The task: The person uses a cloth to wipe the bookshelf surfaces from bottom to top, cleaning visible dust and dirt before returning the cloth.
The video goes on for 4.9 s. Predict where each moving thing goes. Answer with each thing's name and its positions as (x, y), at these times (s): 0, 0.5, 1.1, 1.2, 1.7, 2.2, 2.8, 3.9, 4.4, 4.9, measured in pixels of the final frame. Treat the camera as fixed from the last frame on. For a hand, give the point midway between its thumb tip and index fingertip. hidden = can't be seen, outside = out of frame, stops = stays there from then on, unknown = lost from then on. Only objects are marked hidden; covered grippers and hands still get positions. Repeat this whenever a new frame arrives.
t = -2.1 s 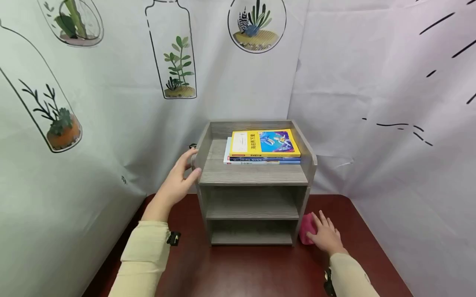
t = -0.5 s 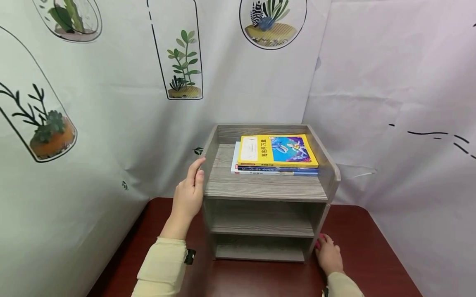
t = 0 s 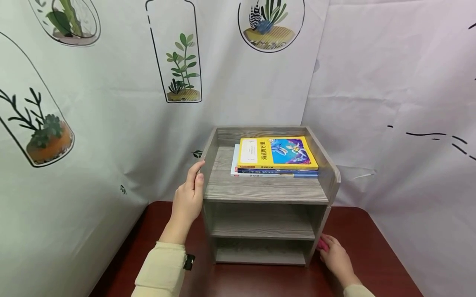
pink cloth: (323, 244) (327, 250) (299, 255) (295, 253) (299, 252) (301, 251) (300, 250) (298, 252) (296, 252) (294, 252)
right hand: (322, 245) (328, 254) (301, 263) (299, 264) (297, 258) (298, 251) (298, 252) (296, 255) (294, 259) (292, 262)

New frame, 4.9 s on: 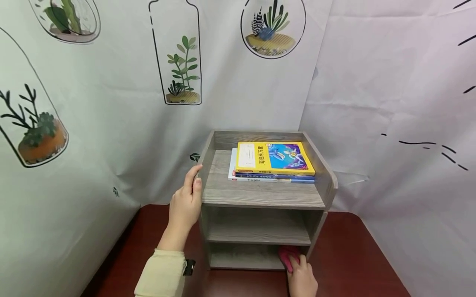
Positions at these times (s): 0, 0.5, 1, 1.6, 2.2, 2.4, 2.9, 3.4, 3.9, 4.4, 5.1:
pink cloth: (289, 257) (286, 257) (285, 257) (278, 255) (271, 255) (267, 255) (262, 254) (258, 254) (256, 254) (253, 254) (248, 254)
right hand: (287, 267) (283, 267) (281, 265) (272, 266) (265, 266) (261, 266) (257, 266) (253, 265) (252, 266) (249, 267) (243, 271)

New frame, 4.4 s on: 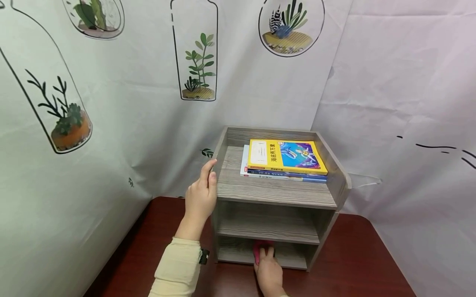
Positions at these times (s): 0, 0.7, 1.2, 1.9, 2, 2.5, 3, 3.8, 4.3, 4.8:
pink cloth: (260, 250) (256, 250) (252, 250) (250, 249) (249, 250) (245, 249) (237, 248) (225, 248) (221, 251) (219, 245)
right hand: (256, 263) (250, 266) (245, 266) (242, 264) (241, 264) (237, 262) (230, 263) (217, 259) (215, 251) (211, 246)

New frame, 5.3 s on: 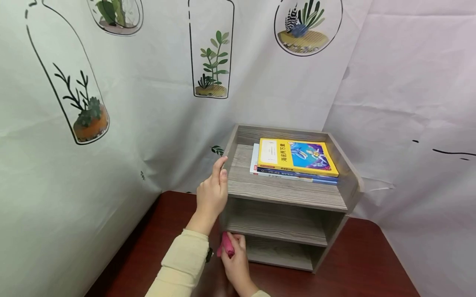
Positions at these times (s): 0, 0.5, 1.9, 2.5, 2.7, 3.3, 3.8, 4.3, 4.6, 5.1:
pink cloth: (227, 244) (236, 247) (326, 223) (325, 224) (325, 224) (319, 230) (317, 232) stops
right hand: (220, 243) (232, 255) (326, 229) (326, 233) (325, 233) (319, 242) (316, 245) (313, 245) (310, 243) (308, 242)

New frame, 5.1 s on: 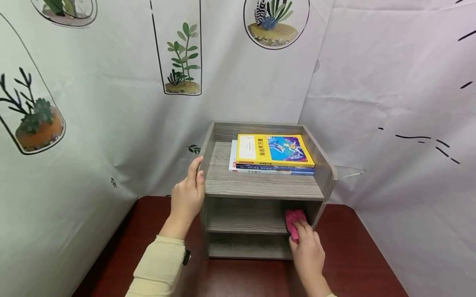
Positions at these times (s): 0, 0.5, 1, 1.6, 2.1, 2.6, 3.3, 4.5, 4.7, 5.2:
pink cloth: (295, 224) (295, 223) (294, 223) (291, 223) (289, 222) (285, 223) (283, 223) (272, 222) (269, 222) (265, 223)
right hand: (290, 233) (290, 232) (290, 232) (287, 232) (285, 232) (280, 231) (277, 231) (266, 232) (263, 231) (258, 231)

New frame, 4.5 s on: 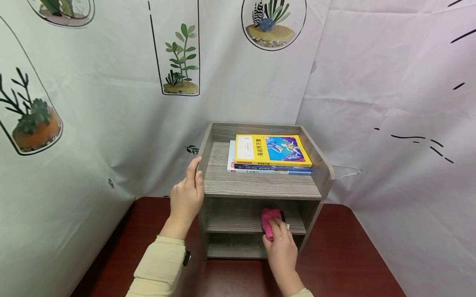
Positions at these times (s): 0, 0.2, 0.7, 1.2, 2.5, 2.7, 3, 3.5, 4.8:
pink cloth: (271, 222) (268, 222) (263, 222) (259, 222) (248, 222) (246, 222) (243, 222) (239, 222) (226, 221)
right hand: (264, 231) (261, 231) (256, 231) (252, 230) (239, 231) (238, 231) (235, 231) (231, 231) (217, 230)

